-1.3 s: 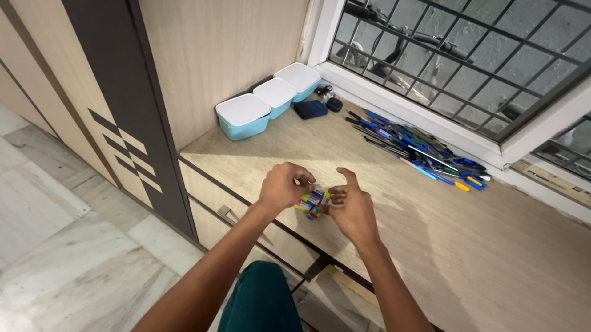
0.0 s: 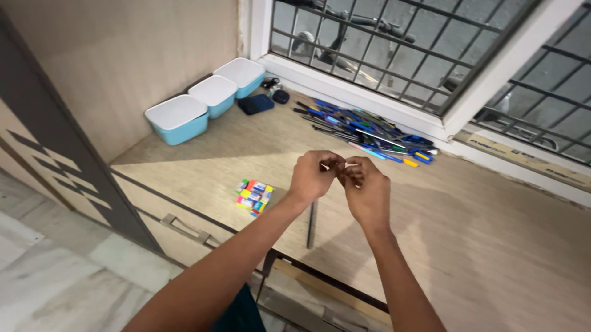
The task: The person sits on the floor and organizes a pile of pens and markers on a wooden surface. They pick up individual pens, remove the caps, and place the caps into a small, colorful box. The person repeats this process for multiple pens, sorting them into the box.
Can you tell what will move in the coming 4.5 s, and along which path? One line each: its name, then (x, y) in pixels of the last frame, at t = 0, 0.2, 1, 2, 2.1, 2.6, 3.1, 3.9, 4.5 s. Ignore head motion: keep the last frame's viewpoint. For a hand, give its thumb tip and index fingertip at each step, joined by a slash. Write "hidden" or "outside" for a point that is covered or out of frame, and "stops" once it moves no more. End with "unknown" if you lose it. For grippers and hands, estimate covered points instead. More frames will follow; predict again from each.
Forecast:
small blue eraser with white sleeve: hidden hidden hidden hidden hidden hidden (381, 111) (312, 117) (260, 154)
left hand: (337, 166)/(342, 162) (361, 173)/(369, 171) (387, 195)/(380, 170) (373, 132)/(371, 132) (373, 132)/(370, 134) (369, 133)/(373, 130) (386, 100)/(384, 100) (307, 111)/(310, 108) (248, 155)/(251, 152)
right hand: (345, 175)/(347, 161) (373, 181)/(375, 169) (400, 204)/(399, 187) (391, 134)/(384, 129) (391, 133)/(383, 128) (386, 131)/(378, 122) (391, 119)/(386, 107) (313, 128)/(311, 104) (253, 156)/(261, 150)

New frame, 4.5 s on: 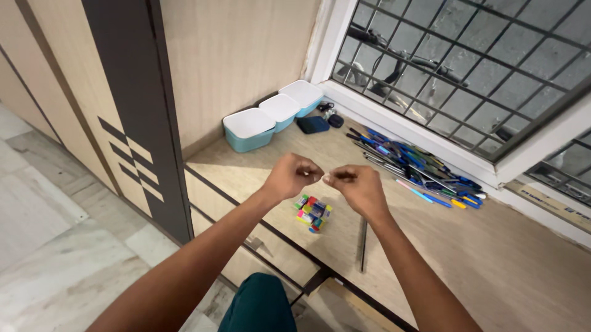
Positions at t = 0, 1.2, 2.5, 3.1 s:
small blue eraser with white sleeve: (326, 178) (299, 205) stops
left hand: (318, 177)/(320, 175) (296, 178)/(300, 174) (420, 222)/(422, 215) (432, 212)/(434, 204)
right hand: (326, 179)/(331, 174) (303, 180)/(304, 179) (457, 241)/(452, 234) (442, 228)/(447, 213)

